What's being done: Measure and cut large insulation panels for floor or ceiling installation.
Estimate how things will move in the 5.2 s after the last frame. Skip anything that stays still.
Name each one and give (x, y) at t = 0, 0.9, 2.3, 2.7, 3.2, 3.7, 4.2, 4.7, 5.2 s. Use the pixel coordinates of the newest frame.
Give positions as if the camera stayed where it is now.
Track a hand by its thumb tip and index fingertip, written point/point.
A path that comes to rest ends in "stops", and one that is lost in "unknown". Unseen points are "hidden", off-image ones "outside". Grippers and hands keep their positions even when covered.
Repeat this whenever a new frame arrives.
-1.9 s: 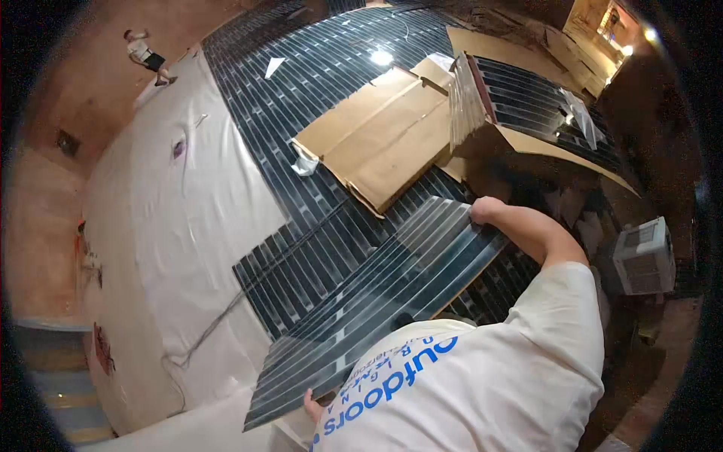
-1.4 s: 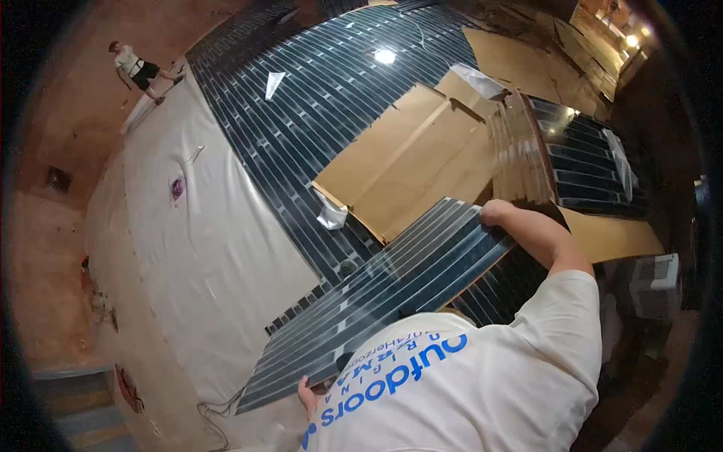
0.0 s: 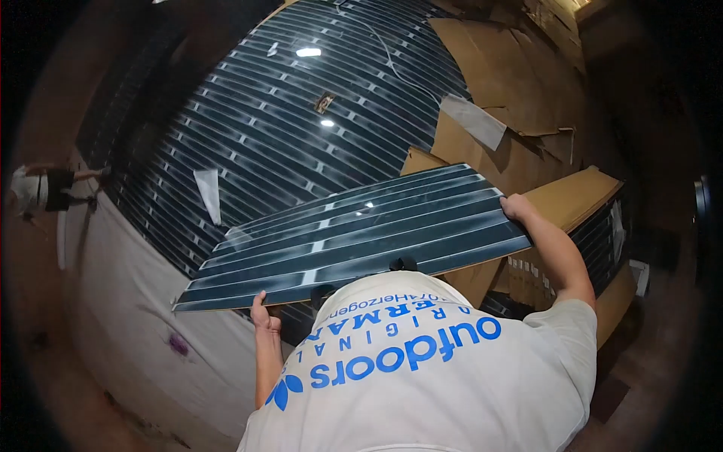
large black striped insulation panel: (356, 235) (402, 30) outside outside outside outside outside outside outside
left hand: (261, 291)/(265, 287) (304, 40)/(304, 42) outside outside outside outside outside outside outside
right hand: (499, 198)/(507, 204) (512, 61)/(519, 73) (507, 16)/(506, 24) (489, 18)/(482, 23) (462, 17)/(458, 25) (432, 4)/(430, 7) outside/(428, 2) (480, 5)/(473, 9) outside

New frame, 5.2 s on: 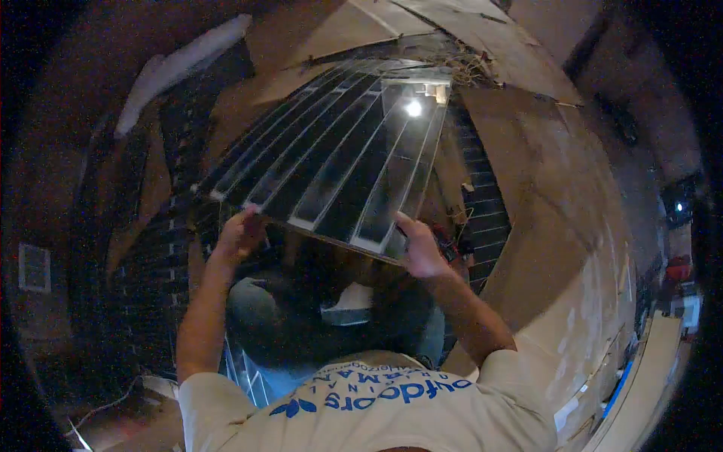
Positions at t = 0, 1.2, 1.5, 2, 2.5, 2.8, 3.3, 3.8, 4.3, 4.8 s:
large black striped insulation panel: (339, 141) (359, 80) (368, 86) (416, 131) (363, 134) (353, 163) (325, 140) (319, 107) (357, 113) (406, 112)
left hand: (249, 207)/(258, 211) (236, 152)/(222, 163) (242, 157)/(220, 169) (242, 212)/(227, 212) (214, 260)/(196, 248) (199, 283)/(196, 289) (153, 280)/(149, 292) (104, 251)/(99, 261) (113, 243)/(109, 240) (249, 152)/(230, 162)
right hand: (396, 217)/(387, 214) (469, 94)/(459, 96) (468, 114)/(461, 118) (522, 155)/(512, 148) (459, 129)/(461, 132) (447, 144)/(441, 151) (436, 122)/(431, 138) (436, 101)/(433, 120) (475, 134)/(471, 148) (515, 151)/(514, 162)

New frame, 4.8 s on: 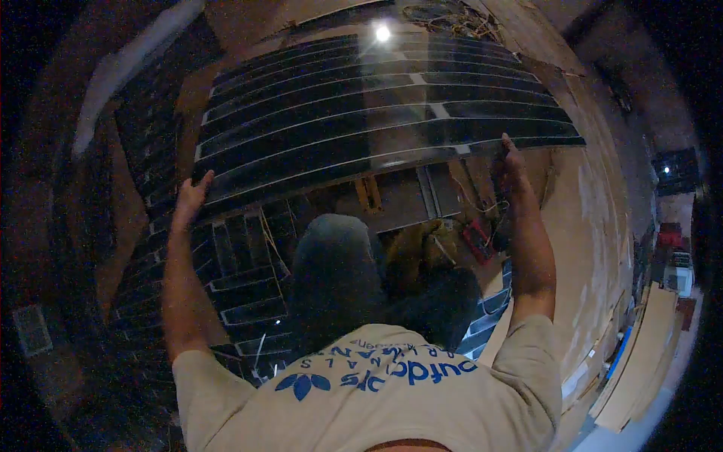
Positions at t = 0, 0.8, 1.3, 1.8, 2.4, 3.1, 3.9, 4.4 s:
large black striped insulation panel: (378, 107) (403, 54) (383, 55) (386, 52) (399, 52) (419, 42) (387, 54) (380, 59)
left hand: (221, 171)/(208, 178) (249, 108)/(225, 121) (246, 108)/(228, 119) (257, 119)/(227, 121) (262, 94)/(236, 105) (278, 89)/(249, 88) (256, 102)/(228, 107) (251, 114)/(221, 114)
right hand: (510, 140)/(508, 152) (544, 114)/(529, 108) (456, 113)/(468, 107) (467, 116)/(474, 108) (518, 97)/(511, 84) (536, 85)/(525, 82) (508, 89)/(501, 79) (498, 88)/(490, 81)

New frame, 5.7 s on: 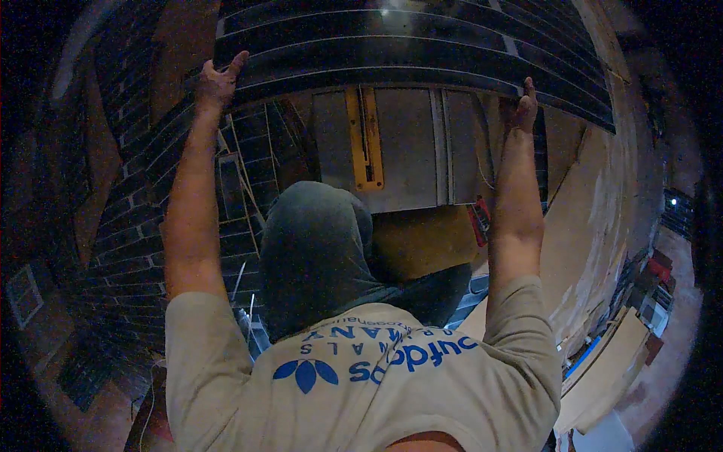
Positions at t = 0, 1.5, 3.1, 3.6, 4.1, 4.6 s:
large black striped insulation panel: (404, 23) (441, 31) (422, 31) (431, 34) (421, 43) (425, 44)
left hand: (257, 60)/(220, 57) (282, 51)/(243, 52) (258, 74)/(223, 69) (268, 61)/(231, 67) (267, 82)/(230, 79) (264, 95)/(230, 91)
right hand: (527, 89)/(522, 81) (538, 104)/(540, 100) (535, 99)/(524, 90) (546, 114)/(539, 103) (532, 116)/(525, 107) (529, 129)/(525, 118)

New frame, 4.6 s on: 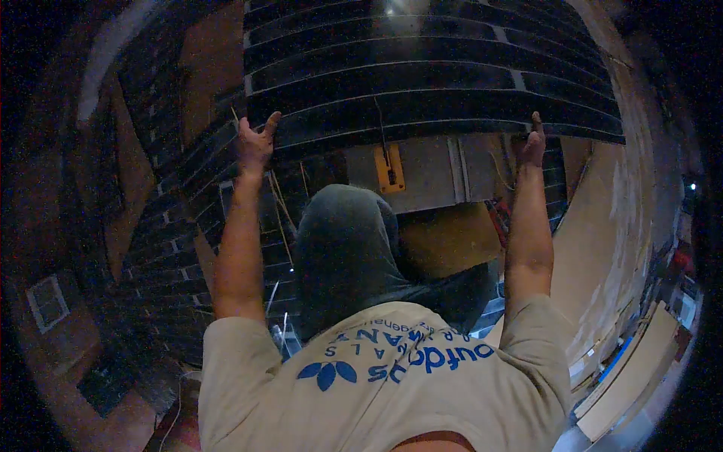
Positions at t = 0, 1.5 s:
large black striped insulation panel: (420, 56) (410, 69)
left hand: (279, 119)/(245, 117) (267, 131)/(230, 135)
right hand: (530, 125)/(525, 114) (558, 123)/(543, 127)

